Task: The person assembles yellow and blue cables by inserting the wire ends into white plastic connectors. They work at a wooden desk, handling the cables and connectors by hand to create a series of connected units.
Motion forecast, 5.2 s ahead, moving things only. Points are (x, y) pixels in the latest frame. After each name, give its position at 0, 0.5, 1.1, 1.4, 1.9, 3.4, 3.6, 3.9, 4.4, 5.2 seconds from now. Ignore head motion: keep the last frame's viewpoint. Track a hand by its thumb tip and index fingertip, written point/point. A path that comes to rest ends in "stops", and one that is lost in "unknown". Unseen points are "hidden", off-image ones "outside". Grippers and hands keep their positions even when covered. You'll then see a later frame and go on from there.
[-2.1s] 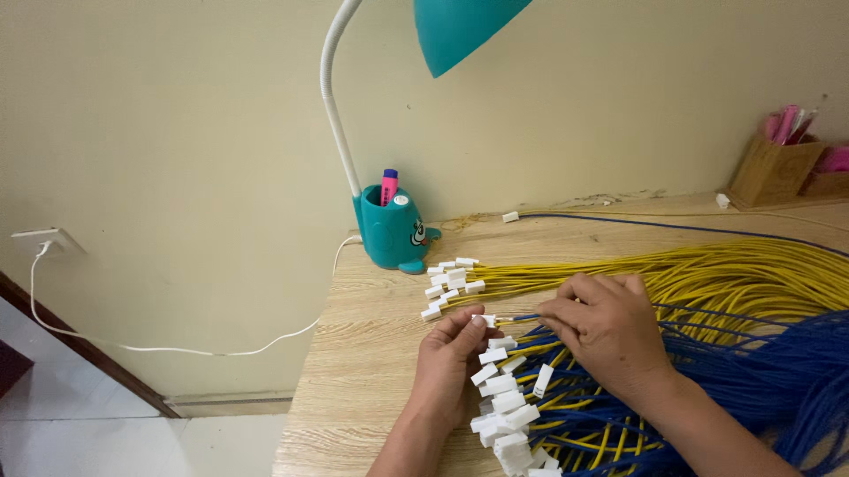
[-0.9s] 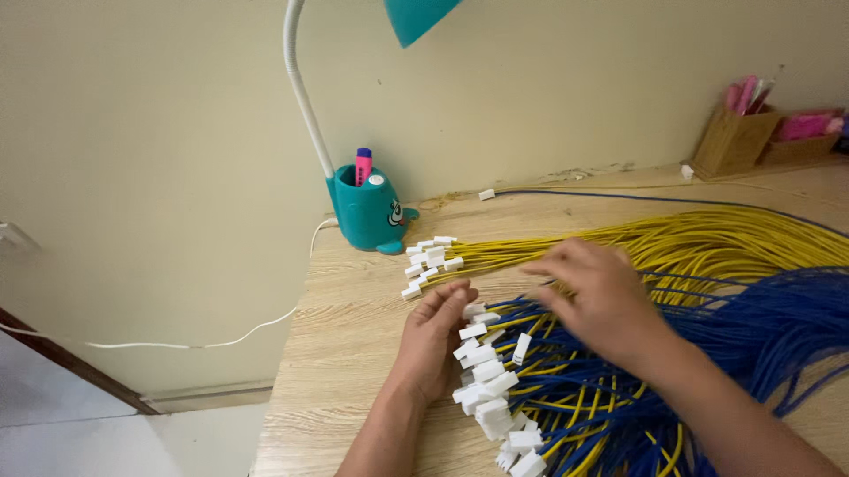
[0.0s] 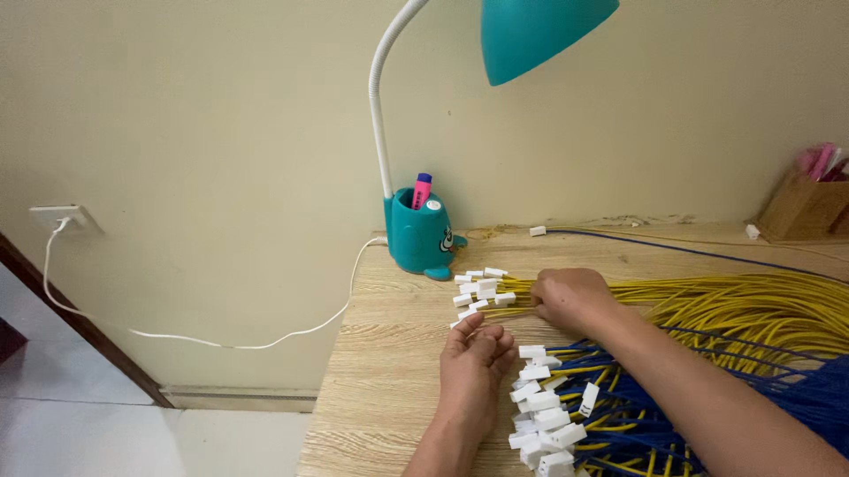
yellow cable with white connector: (478, 306) (498, 325) (492, 327) (492, 325) (492, 325) (515, 330) (515, 330) (516, 333) (515, 332) (520, 336)
left hand: (493, 336)/(479, 319) (492, 323)/(492, 325) (495, 331)/(487, 320) (494, 330)/(487, 319) (495, 330)/(488, 320) (517, 331)/(509, 319) (517, 331)/(511, 320) (515, 332)/(511, 321) (516, 332)/(511, 320) (526, 336)/(519, 329)
right hand: (542, 304)/(545, 312) (579, 323)/(585, 324) outside outside outside (575, 328)/(569, 324) (576, 332)/(575, 330) (582, 338)/(586, 336) (583, 339)/(587, 338) (573, 343)/(583, 346)

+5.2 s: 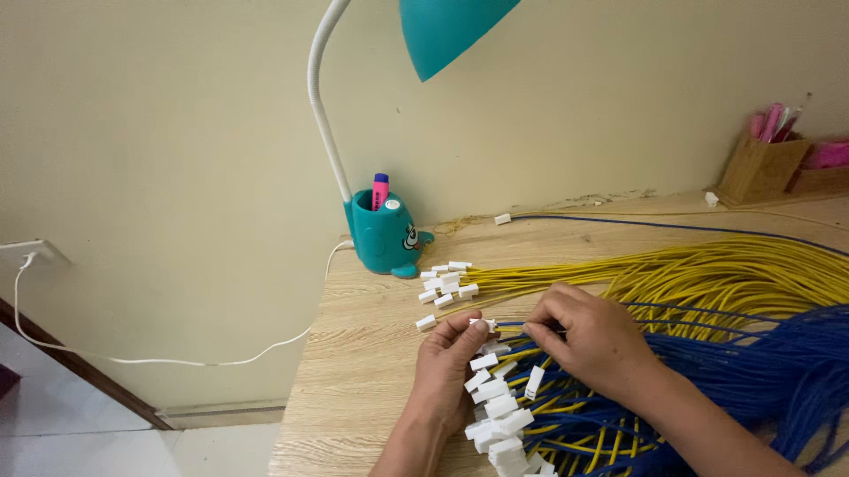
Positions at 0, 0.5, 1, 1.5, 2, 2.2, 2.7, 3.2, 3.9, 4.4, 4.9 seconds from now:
yellow cable with white connector: (483, 325) (484, 326) (485, 329) (487, 335) (486, 345) stops
blue wire: (512, 323) (507, 327) (507, 330) (506, 335) (523, 338) (523, 338) (523, 338) (523, 338) hidden hidden hidden
yellow cable with white connector: hidden hidden hidden hidden (468, 291) (468, 291) (469, 291) (449, 303) (468, 314) stops
left hand: (486, 324)/(480, 318) (485, 327)/(478, 319) (489, 330)/(480, 322) (491, 335)/(481, 329) (429, 314)/(429, 313) (433, 311)/(432, 314) (432, 315)/(432, 312) (436, 304)/(443, 308) (471, 323)/(462, 302) (462, 313)/(462, 303) (456, 318)/(455, 302)
right hand: (530, 327)/(539, 328) (519, 332)/(522, 327) (518, 333)/(530, 333) (514, 338)/(523, 338) (510, 281)/(510, 281) (501, 292)/(502, 291) (505, 300)/(505, 303) (539, 293)/(546, 294) (605, 335)/(612, 330) outside outside

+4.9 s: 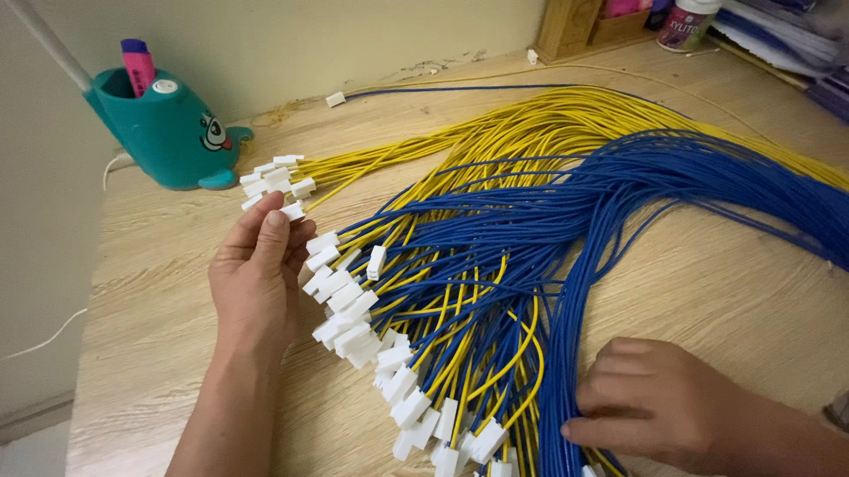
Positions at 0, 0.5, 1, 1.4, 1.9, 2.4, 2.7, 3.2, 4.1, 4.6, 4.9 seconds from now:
yellow cable with white connector: (293, 211) (301, 208) (298, 216) (301, 216) (305, 219) (302, 220) (300, 219) (315, 221) (329, 230) (310, 255) (310, 255)
blue wire: hidden (567, 269) (311, 200) (350, 190) (357, 190) (354, 206) (352, 206) (348, 209) (344, 224) (365, 220) hidden
left hand: (283, 216)/(278, 198) (295, 217)/(290, 202) (297, 218)/(291, 196) (296, 220)/(293, 200) (300, 222)/(298, 205) (296, 221)/(294, 209) (296, 222)/(291, 208) (308, 223)/(304, 208) (320, 229)/(314, 222) (266, 221)/(285, 215) (286, 228)/(270, 218)
right hand: (592, 439)/(565, 432) (619, 279)/(600, 274) (333, 198)/(321, 188) (368, 190)/(366, 185) (380, 191)/(377, 185) (375, 204)/(376, 205) (373, 206)/(376, 208) (371, 207)/(373, 209) (351, 224)/(353, 223) (345, 175)/(343, 171) (344, 182)/(343, 179)

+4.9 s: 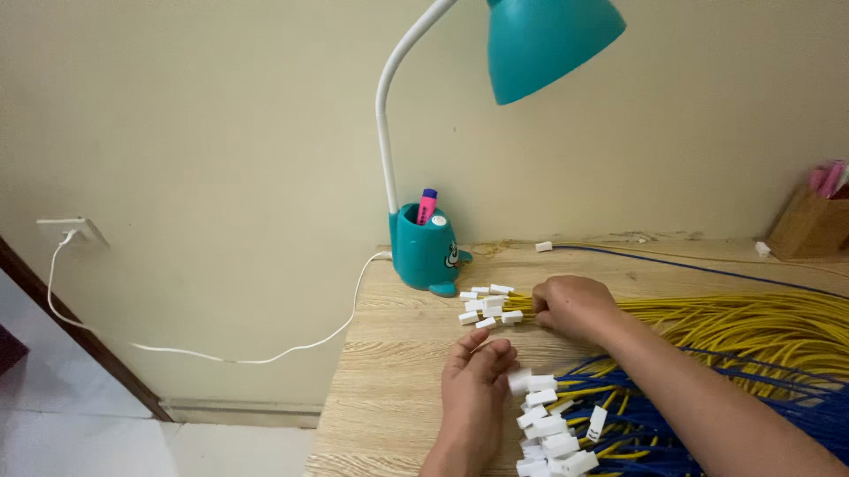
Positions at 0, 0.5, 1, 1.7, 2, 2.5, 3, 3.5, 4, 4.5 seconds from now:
yellow cable with white connector: hidden (544, 231) (515, 345) (529, 355) (526, 356) (522, 355) stops
bundle of loose blue wires: (833, 413) (833, 413) (833, 413) (833, 413) (833, 413) (833, 413) (833, 413) (833, 413) (833, 413) outside
left hand: (499, 347)/(485, 332) (501, 346)/(490, 331) (519, 347)/(519, 342) (536, 360)/(532, 346) (532, 361)/(532, 349) (526, 361)/(522, 349) (522, 365)/(519, 349) stops
right hand: (543, 318)/(541, 315) (565, 255)/(563, 256) (547, 352)/(555, 347) (582, 356)/(572, 355) (571, 333)/(565, 335) outside outside outside outside outside

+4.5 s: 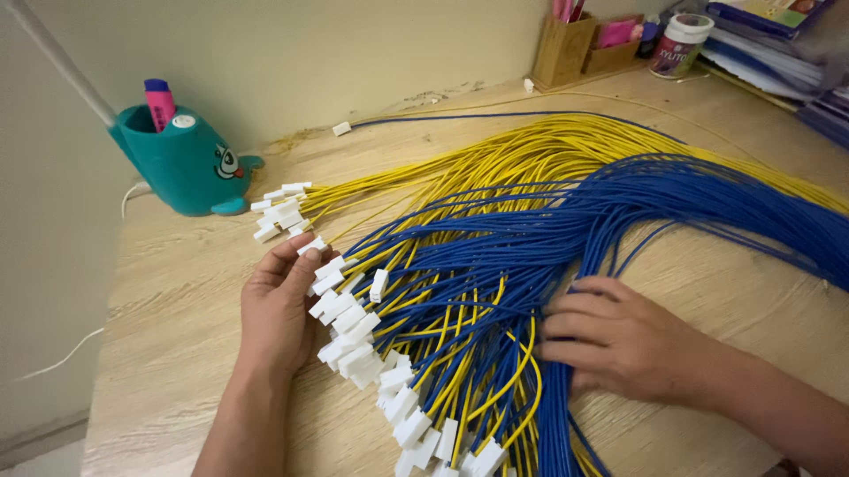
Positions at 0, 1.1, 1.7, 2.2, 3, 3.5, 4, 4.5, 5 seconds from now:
yellow cable with white connector: (312, 246) (313, 246) (311, 245) (311, 245) (313, 246) (317, 244) (320, 238) (323, 240) (328, 241)
blue wire: hidden hidden hidden (603, 256) (629, 248) (475, 229) (372, 204) (352, 202) (359, 213)
bundle of loose blue wires: (639, 192) (639, 193) (641, 190) (590, 187) stops
left hand: (315, 253)/(310, 240) (318, 251)/(311, 238) (316, 250)/(311, 237) (312, 250)/(309, 237) (315, 250)/(312, 237) (329, 250)/(320, 243) (323, 244)/(320, 232) (323, 245)/(326, 231) (328, 247)/(328, 231)
right hand: (557, 383)/(542, 352) (571, 387)/(568, 369) (562, 398)/(562, 372) (609, 262)/(599, 254) (643, 238)/(625, 236) (490, 229)/(474, 227) (395, 195)/(404, 203) (368, 200)/(374, 204) (371, 208)/(368, 206)

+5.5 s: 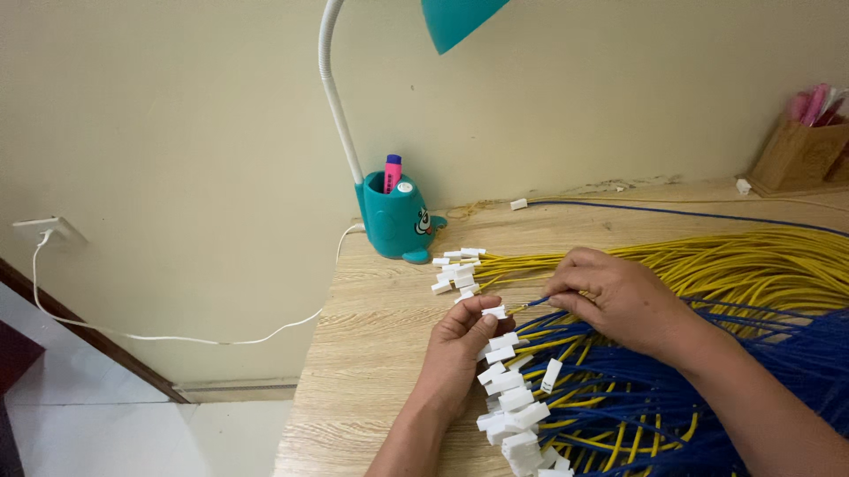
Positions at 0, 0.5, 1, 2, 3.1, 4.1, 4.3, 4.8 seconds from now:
yellow cable with white connector: (495, 313) (493, 312) (493, 313) (498, 316) (504, 319) (486, 346) hidden hidden
blue wire: (539, 302) (535, 303) (532, 304) (536, 307) (524, 314) (510, 339) hidden hidden
bunch of yellow and blue cables with white connectors: hidden hidden hidden (501, 350) (501, 350) (526, 342) (555, 354) (566, 371)
left hand: (494, 318)/(498, 304) (494, 317)/(496, 305) (494, 319)/(495, 306) (496, 321)/(499, 308) (508, 325)/(509, 312) (449, 318)/(459, 300) (465, 327)/(479, 312) (480, 360)/(493, 332)
right hand: (551, 298)/(543, 296) (549, 302)/(539, 298) (549, 305)/(535, 298) (544, 308)/(536, 304) (533, 314)/(535, 316) (528, 369)/(535, 343) (547, 368)/(553, 357) (556, 377)/(553, 373)

